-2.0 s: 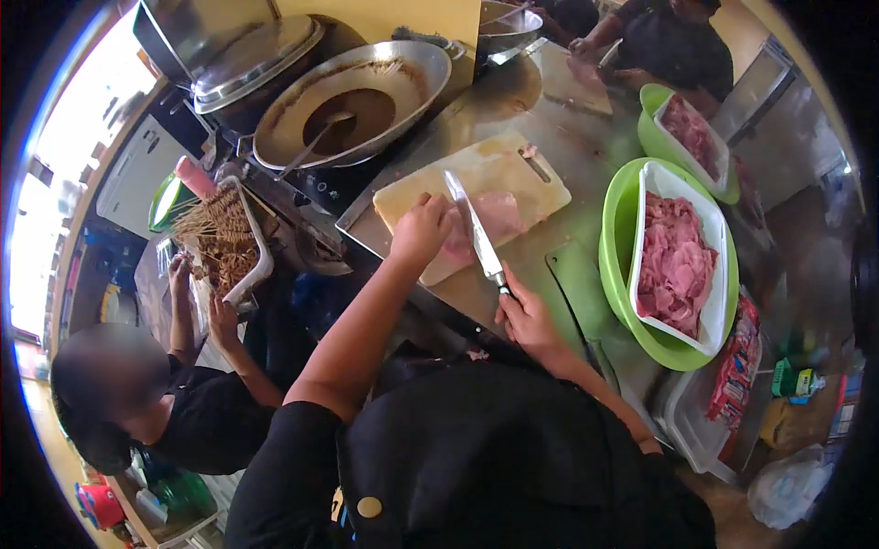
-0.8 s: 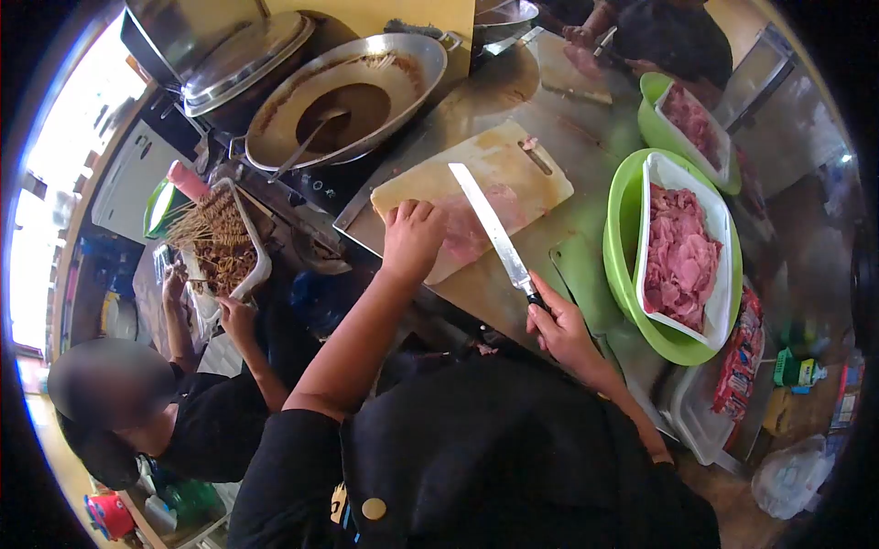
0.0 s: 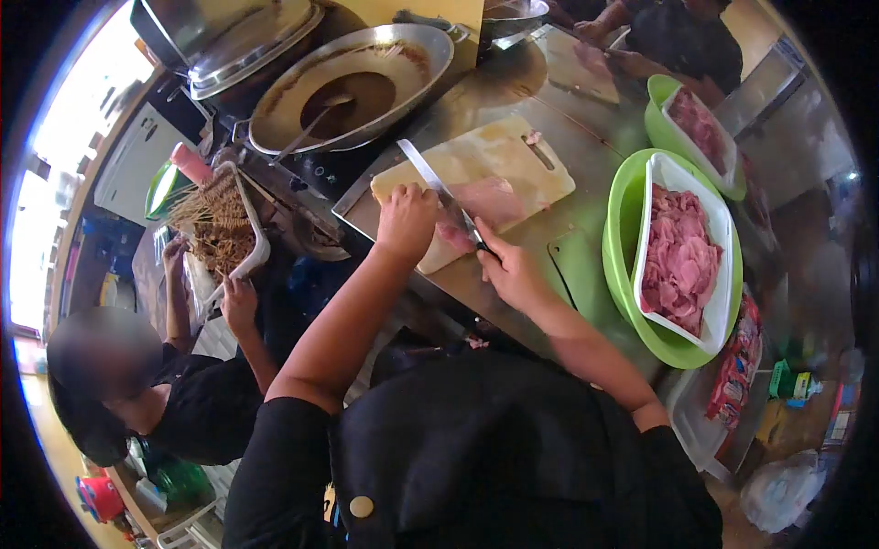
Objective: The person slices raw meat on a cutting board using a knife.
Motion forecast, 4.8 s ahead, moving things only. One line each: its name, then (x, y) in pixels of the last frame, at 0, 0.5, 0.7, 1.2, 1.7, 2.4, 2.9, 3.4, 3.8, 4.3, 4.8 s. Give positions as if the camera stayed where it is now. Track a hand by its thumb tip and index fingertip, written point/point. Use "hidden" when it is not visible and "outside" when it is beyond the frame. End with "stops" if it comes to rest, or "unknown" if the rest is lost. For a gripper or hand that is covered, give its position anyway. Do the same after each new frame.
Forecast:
long knife with black handle: (450, 205) (478, 256) (505, 277) (467, 227) (417, 199) (501, 224) (491, 215) (460, 209) (445, 210) (437, 209) (464, 217)
large slab of raw meat: (481, 207) (475, 208) (471, 208) (477, 209) (477, 204) (461, 217) (462, 205) (461, 193) (458, 194) (459, 192) (454, 198)
left hand: (426, 211)/(426, 202) (419, 215)/(416, 205) (412, 209)/(407, 204) (430, 221)/(424, 214) (427, 222)/(418, 219) (412, 209)/(415, 214) (425, 190)/(414, 191) (418, 187)/(405, 185) (411, 192)/(402, 194) (408, 195)/(400, 195) (399, 203)/(395, 204)
right hand: (481, 256)/(477, 220) (520, 312)/(515, 275) (550, 331)/(543, 294) (505, 283)/(500, 247) (460, 241)/(450, 210) (535, 298)/(535, 257) (523, 282)/(522, 245) (496, 265)/(491, 227) (485, 256)/(474, 220) (475, 241)/(462, 209) (507, 273)/(499, 234)

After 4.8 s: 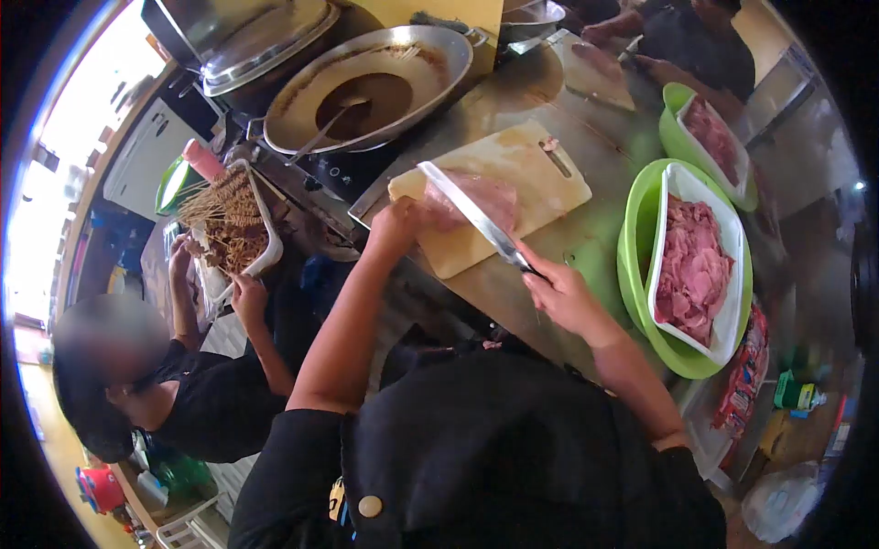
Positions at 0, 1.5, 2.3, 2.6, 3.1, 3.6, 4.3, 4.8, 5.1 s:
long knife with black handle: (483, 224) (446, 235) (540, 240) (599, 265) (593, 284) (590, 249) (565, 266) (562, 284) (561, 288)
large slab of raw meat: (471, 203) (473, 205) (473, 205) (473, 205) (473, 205) (497, 188) (471, 216) stops
pale meat trimming: hidden (416, 231) (490, 174) (517, 155) (541, 163) stops
left hand: (417, 207)/(412, 208) (405, 228)/(408, 221) (448, 185)/(456, 177) (527, 173)/(530, 150) (466, 212)/(494, 176) (507, 195)/(491, 159) (449, 204)/(447, 159) (450, 200)/(481, 184) (467, 198)/(481, 193)
right hand: (525, 281)/(518, 241) (487, 281)/(477, 256) (562, 317)/(566, 280) (599, 348)/(610, 311) (591, 360)/(604, 327) (594, 333)/(605, 295) (578, 345)/(586, 307) (572, 357)/(579, 320) (568, 363)/(579, 325)

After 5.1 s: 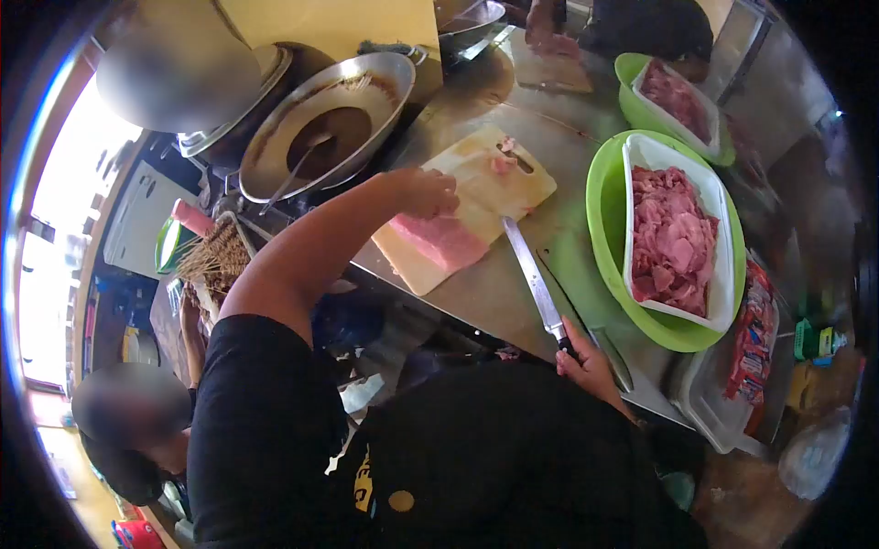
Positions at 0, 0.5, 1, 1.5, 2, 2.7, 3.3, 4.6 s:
long knife with black handle: (537, 284) (542, 267) (481, 247) (446, 224) (431, 217) (489, 272) (447, 247) (462, 250)
large slab of raw meat: (441, 236) (453, 227) (450, 208) (455, 203) (451, 201) (444, 210) stops
left hand: (432, 215)/(444, 207) (448, 190)/(443, 194) (423, 242)/(410, 232) (430, 221)/(424, 215) (431, 226)/(426, 220) (421, 237)/(415, 232) (428, 236)/(420, 239) (422, 227)/(414, 229)
right hand: (557, 358)/(563, 318) (560, 350)/(567, 308) (517, 314)/(516, 271) (478, 286)/(476, 246) (458, 266)/(454, 229) (541, 351)/(533, 309) (487, 307)/(481, 273) (506, 308)/(497, 268)

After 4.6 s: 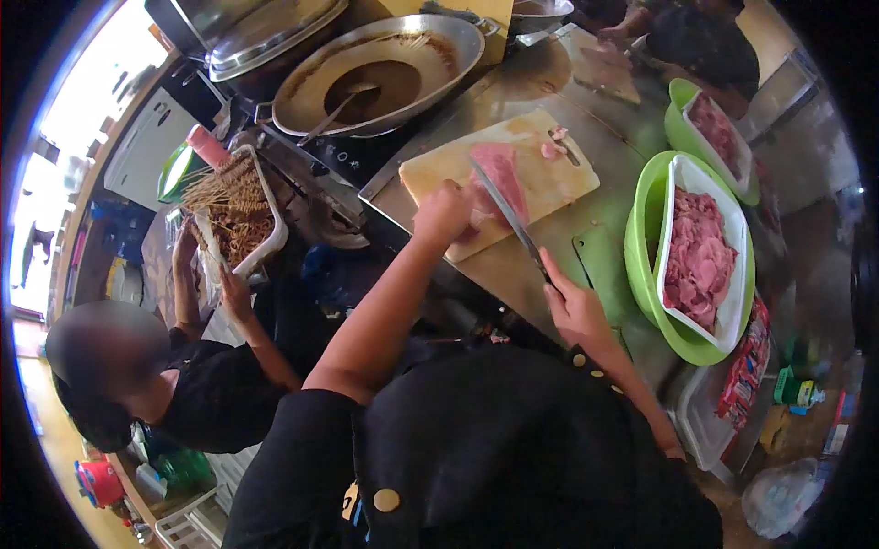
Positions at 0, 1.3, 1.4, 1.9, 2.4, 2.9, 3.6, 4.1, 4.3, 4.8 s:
long knife with black handle: (515, 222) (524, 253) (525, 244) (585, 226) (600, 240) (566, 220) (551, 235) (568, 224) (569, 220) (560, 231)
large slab of raw meat: (496, 183) (501, 181) (501, 181) (509, 196) (545, 151) (534, 146) stops
small cut piece of raw meat: (474, 214) (416, 193) (437, 193) (447, 198) (457, 202) (471, 189) (508, 202) (511, 175) (526, 200) (532, 206)
left hand: (466, 192)/(455, 194) (425, 165)/(418, 175) (439, 163)/(434, 171) (494, 191)/(522, 182) (529, 145)/(546, 130) (486, 182)/(479, 187) (510, 188)/(503, 194) (505, 163)/(500, 164) (499, 197)/(506, 194) (530, 221)/(532, 193)
right hand: (547, 288)/(547, 248) (560, 318)/(558, 282) (560, 317)/(558, 281) (593, 321)/(605, 282) (601, 331)/(613, 299) (587, 310)/(593, 271) (568, 317)/(571, 282) (578, 304)/(589, 267) (580, 302)/(588, 263) (567, 300)/(576, 263)

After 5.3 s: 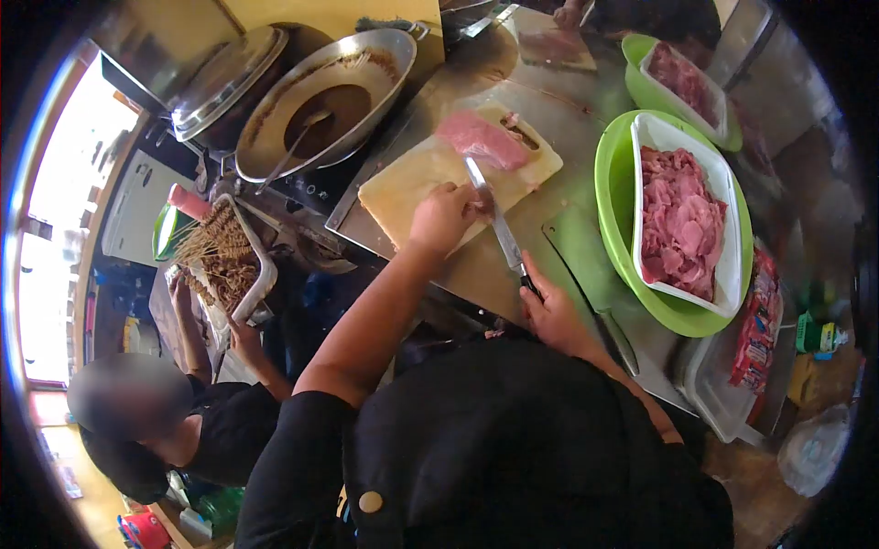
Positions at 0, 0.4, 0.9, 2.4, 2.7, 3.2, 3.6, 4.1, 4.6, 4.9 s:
long knife with black handle: (500, 226) (474, 192) (498, 265) (515, 231) (496, 238) (482, 227) (458, 191) (479, 211) (470, 232) (440, 188)
left hand: (471, 209)/(472, 203) (470, 207)/(466, 200) (452, 201)/(449, 198) (454, 211)/(463, 200) (460, 205)/(460, 203) (458, 195)/(455, 207) (449, 202)/(444, 206) (445, 216)/(446, 193) (446, 212)/(444, 209) (444, 212)/(440, 209)
right hand: (524, 291)/(527, 253) (494, 251)/(494, 216) (532, 331)/(528, 293) (533, 308)/(539, 268) (521, 311)/(522, 270) (509, 295)/(511, 255) (479, 234)/(477, 205) (504, 274)/(503, 237) (502, 293)/(500, 257) (464, 245)/(464, 213)

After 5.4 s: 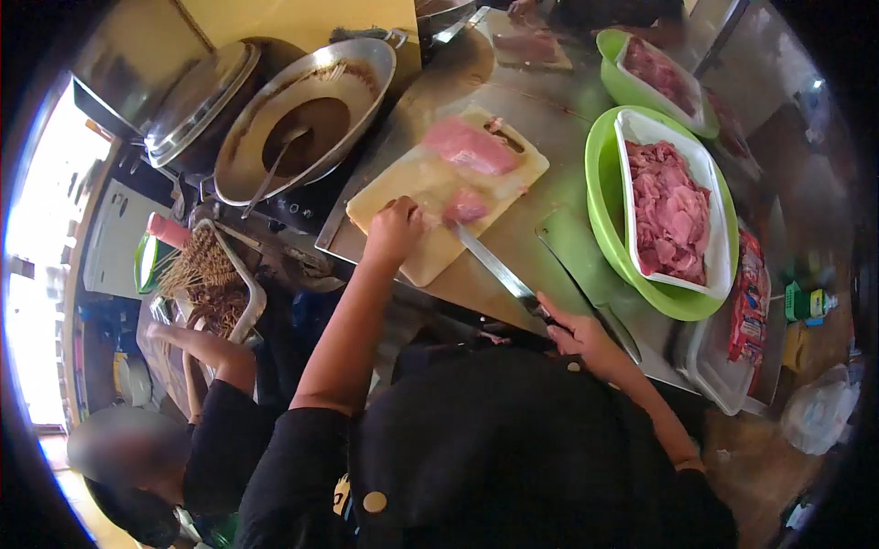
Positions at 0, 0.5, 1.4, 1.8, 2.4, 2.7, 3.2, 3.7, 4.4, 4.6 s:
long knife with black handle: (499, 269) (488, 251) (505, 236) (506, 238) (549, 231) (554, 226) (498, 233) (528, 229) (524, 233) (509, 229)
small cut piece of raw meat: (464, 207) (464, 207) (464, 207) (464, 207) (470, 199) (467, 181) (402, 221) (433, 222) (411, 229) (419, 210)
thin scrap of meat fat: (418, 217) (424, 228) (494, 95) (479, 118) stops
left hand: (421, 211)/(413, 211) (429, 228)/(425, 227) (498, 91)/(500, 76) (508, 61)/(508, 57) (475, 218)/(472, 188) (465, 193)/(468, 176) (396, 202)/(406, 207) (425, 210)/(428, 191) (409, 233)/(431, 223) (418, 164)/(421, 134)
right hand: (550, 336)/(541, 300) (533, 308)/(525, 270) (539, 294)/(532, 257) (539, 294)/(533, 257) (580, 313)/(580, 277) (582, 305)/(584, 264) (531, 293)/(527, 262) (555, 304)/(557, 266) (552, 312)/(552, 274) (544, 311)/(543, 274)

